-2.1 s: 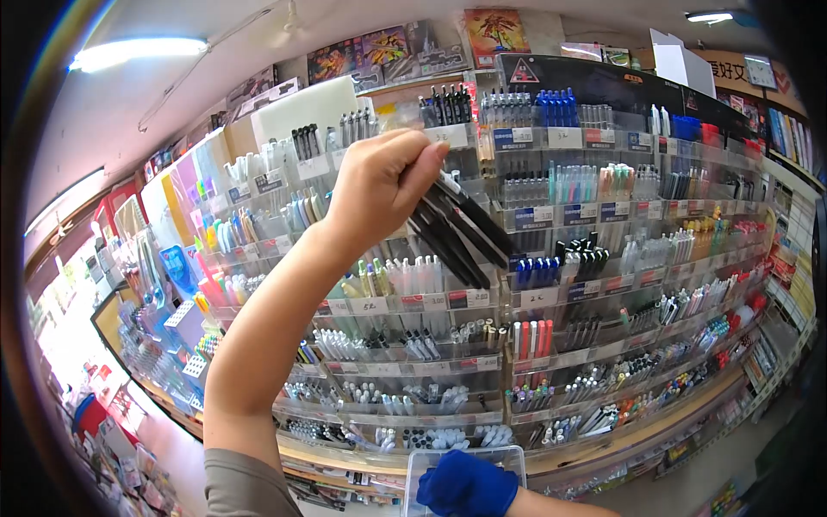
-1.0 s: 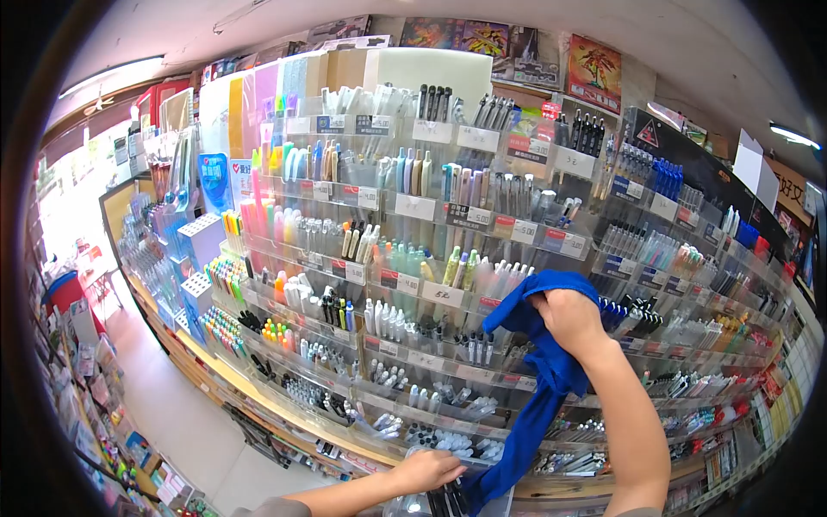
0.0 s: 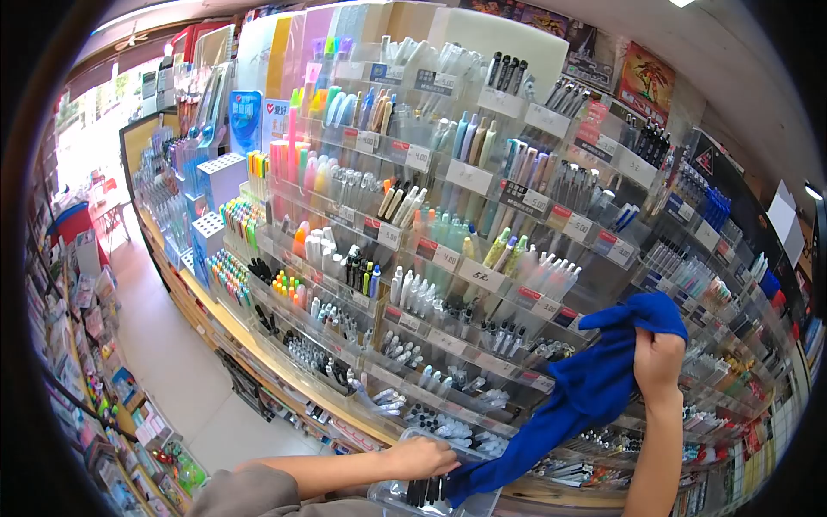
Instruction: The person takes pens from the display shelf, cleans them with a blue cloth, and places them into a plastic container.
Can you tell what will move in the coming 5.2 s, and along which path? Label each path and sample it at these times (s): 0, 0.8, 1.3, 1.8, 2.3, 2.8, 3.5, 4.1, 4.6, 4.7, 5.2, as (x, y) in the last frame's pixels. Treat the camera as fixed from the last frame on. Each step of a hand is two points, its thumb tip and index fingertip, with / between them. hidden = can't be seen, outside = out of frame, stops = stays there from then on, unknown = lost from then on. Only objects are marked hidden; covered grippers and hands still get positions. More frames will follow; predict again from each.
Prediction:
bunch of black pens: (426, 486) (428, 470) (444, 448) (449, 442) (422, 419) (437, 443) (414, 424) (415, 421) (434, 438) (438, 434) (436, 445)
blue cloth: (592, 381) (529, 459) (473, 463) (469, 467) (454, 474) (474, 468) (456, 465) (473, 477) (459, 467) (453, 471) (449, 479)
left hand: (456, 466)/(441, 460) (453, 451)/(438, 447) (469, 435)/(459, 433) (466, 453)/(473, 442) (427, 390)/(433, 390) (455, 430)/(459, 427) (419, 394)/(426, 395) (420, 394)/(427, 393) (454, 422)/(451, 413) (457, 428)/(452, 413) (452, 435)/(460, 422)
right hand: (642, 325)/(637, 307) (523, 437)/(524, 425) (434, 470)/(430, 457) (441, 455)/(435, 440) (428, 474)/(422, 465) (452, 440)/(429, 449) (467, 450)/(449, 442) (468, 451)/(451, 452) (423, 459)/(425, 447) (425, 454)/(423, 444) (426, 461)/(424, 461)

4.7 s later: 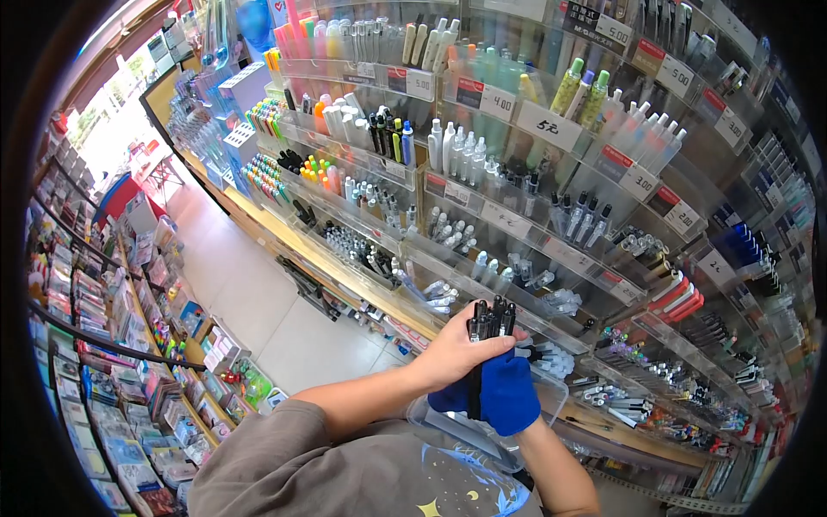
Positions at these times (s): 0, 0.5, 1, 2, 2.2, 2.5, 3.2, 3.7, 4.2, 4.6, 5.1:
bunch of black pens: (487, 346) (482, 362) (467, 337) (472, 344) (469, 348) (467, 352) (478, 358) (504, 355) (480, 343) (465, 339) (481, 357)
blue cloth: (501, 393) (496, 403) (487, 415) (494, 410) (493, 415) (511, 404) (513, 398) (492, 415) (488, 409) (508, 396) (495, 401)
left hand: (511, 342)/(509, 319) (502, 352)/(517, 333) (480, 298)/(484, 288) (494, 310)/(495, 300) (490, 312)/(494, 305) (488, 315)/(498, 315) (499, 327)/(504, 317) (498, 342)/(484, 278) (499, 342)/(504, 315) (483, 316)/(481, 306) (506, 341)/(516, 319)
right hand: (472, 368)/(471, 354) (472, 377)/(471, 377) (469, 399)/(476, 383) (454, 404)/(485, 380) (452, 408)/(480, 407) (474, 401)/(495, 382) (456, 404)/(473, 377) (466, 384)/(467, 367) (455, 384)/(470, 359) (459, 405)/(479, 355) (457, 387)/(454, 380)

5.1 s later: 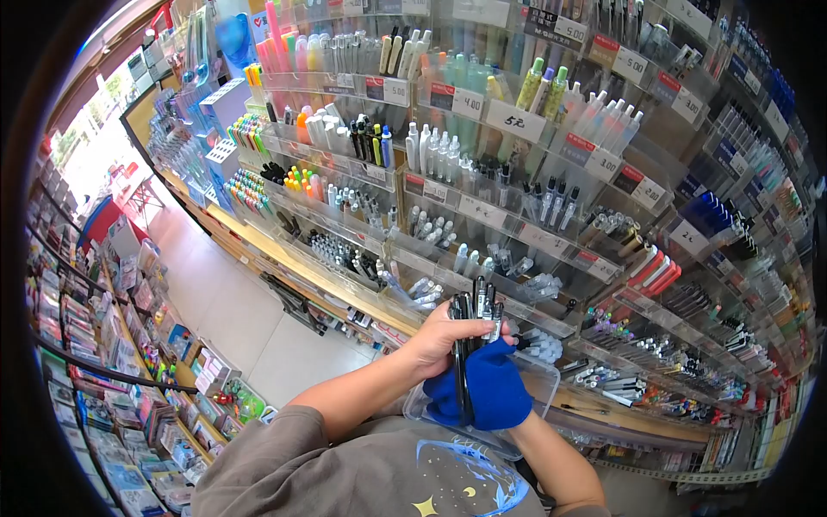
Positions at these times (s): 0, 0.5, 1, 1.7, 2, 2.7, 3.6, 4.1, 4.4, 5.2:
bunch of black pens: (470, 344) (458, 330) (466, 337) (461, 342) (454, 328) (468, 351) (475, 328) (459, 330) (448, 325) (480, 342)
blue cloth: (488, 388) (489, 401) (497, 377) (492, 386) (493, 405) (498, 381) (480, 395) (477, 405) (496, 387) (487, 399)
left hand: (493, 325)/(500, 305) (471, 294)/(474, 292) (495, 311)/(484, 297) (479, 303)/(491, 304) (463, 285)/(475, 283) (491, 319)/(490, 308) (499, 328)/(483, 302) (478, 305)/(471, 283) (466, 287)/(456, 274) (507, 357)/(487, 305)
right hand: (450, 377)/(447, 371) (468, 396)/(478, 361) (455, 364)/(472, 325) (448, 391)/(462, 376) (444, 405)/(457, 384) (455, 362)/(482, 337) (472, 368)/(462, 361) (455, 400)/(447, 393) (500, 336)/(451, 363) (494, 336)/(466, 329)

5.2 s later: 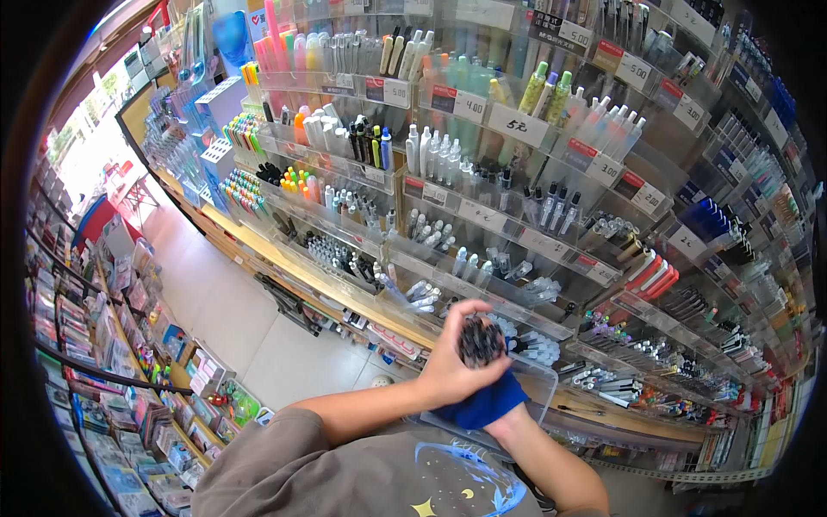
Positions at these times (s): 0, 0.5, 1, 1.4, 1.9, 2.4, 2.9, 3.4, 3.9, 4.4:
bunch of black pens: (479, 346) (500, 361) (496, 374) (492, 384) (487, 398) (462, 333) (472, 398) (488, 383) (499, 363) (488, 374)
blue cloth: (486, 402) (486, 406) (476, 386) (486, 382) (498, 407) (510, 395) (517, 378) (517, 366) (536, 360) (496, 361)
left hand: (506, 360)/(487, 309) (507, 385)/(505, 349) (485, 418)/(498, 393) (474, 420)/(483, 406) (479, 409)/(499, 377) (475, 364)/(473, 337) (489, 420)/(500, 405) (494, 418)/(497, 420) (491, 406)/(486, 385) (494, 420)/(501, 407)
right hand: (492, 339)/(464, 332) (500, 358)/(472, 355) (482, 374)/(483, 357) (498, 368)/(490, 349) (497, 367)/(480, 375) (488, 396)/(486, 371) (470, 385)/(473, 358) (501, 338)/(484, 341) (503, 347)/(522, 310) (509, 349)/(506, 325)

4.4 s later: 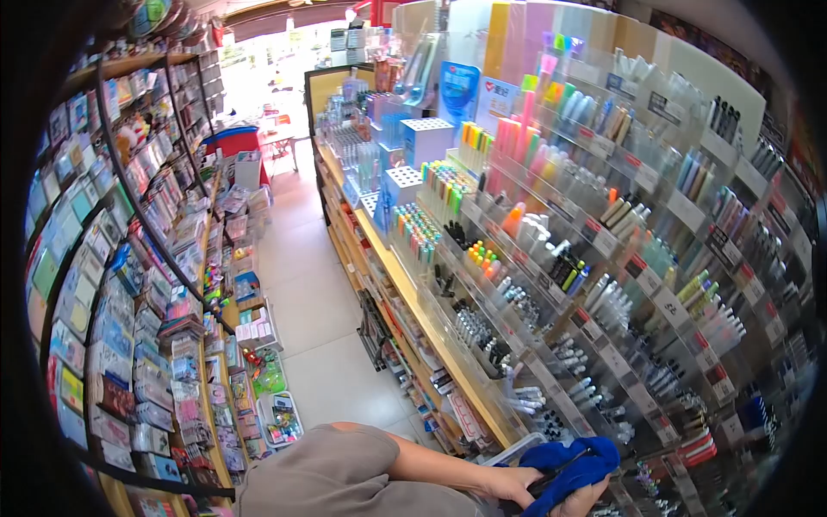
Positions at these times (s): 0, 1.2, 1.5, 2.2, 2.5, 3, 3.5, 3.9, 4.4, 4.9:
bunch of black pens: (553, 477) (547, 482) (559, 476) (551, 470) (551, 456) (565, 470) (550, 476) (553, 476) (540, 486) (532, 494)
blue cloth: (571, 468) (583, 484) (599, 480) (588, 480) (573, 475) (621, 477) (588, 474) (594, 473) (560, 491) (577, 487)
left hand: (537, 512)/(545, 505) (534, 512)/(527, 514) (543, 505)/(532, 507) (541, 497)/(529, 499) (543, 487)/(536, 491) (553, 493)/(548, 498) (546, 504)/(542, 508) (544, 501)/(546, 508) (529, 516)/(517, 515) (526, 516)/(518, 515)
right hand: (587, 462)/(591, 445) (588, 464)/(589, 456) (606, 463)/(606, 448) (597, 464)/(601, 455) (564, 475)/(593, 456) (641, 468)/(627, 452) (576, 473)/(590, 453) (587, 467)/(593, 454) (555, 482)/(570, 471) (573, 479)/(582, 469)

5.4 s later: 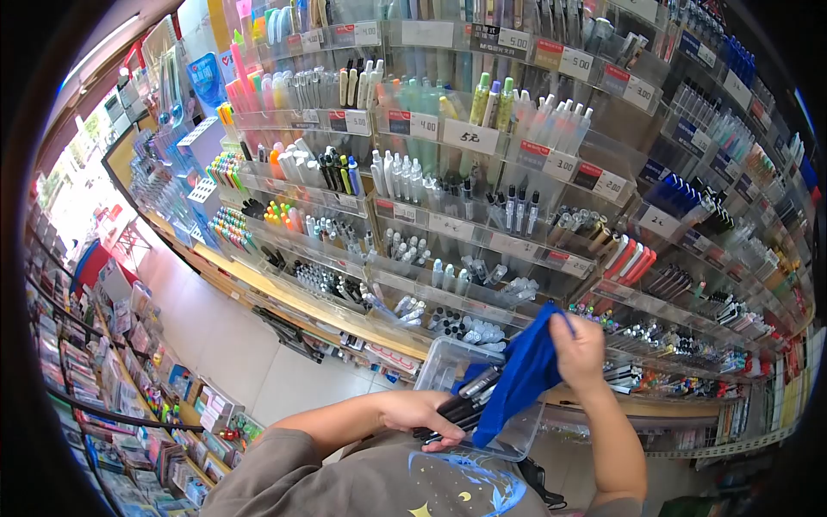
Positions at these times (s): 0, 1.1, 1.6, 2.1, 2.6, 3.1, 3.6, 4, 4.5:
bunch of black pens: (463, 405) (458, 372) (466, 384) (466, 360) (468, 362) (468, 366) (473, 359) (468, 358) (480, 378)
blue cloth: (523, 371) (497, 357) (492, 351) (487, 418) stops
single black pen: hidden hidden hidden (490, 364) (512, 369) (537, 357) (521, 355) (510, 346) (502, 371)
left hand: (464, 437)/(447, 443) (437, 372)/(441, 359) (429, 378)/(434, 367) (465, 397)/(468, 396) (476, 395)/(482, 397) (477, 401)/(477, 401) (485, 395)/(488, 394) (483, 395)/(484, 394) (486, 410)/(500, 409)
right hand: (548, 318)/(552, 338) (497, 404)/(486, 367) (498, 391)/(488, 351) (513, 370)/(517, 341) (545, 338)/(546, 324) (576, 325)/(577, 306) (543, 328)/(551, 309) (487, 368)/(503, 339) (489, 345)/(481, 326)

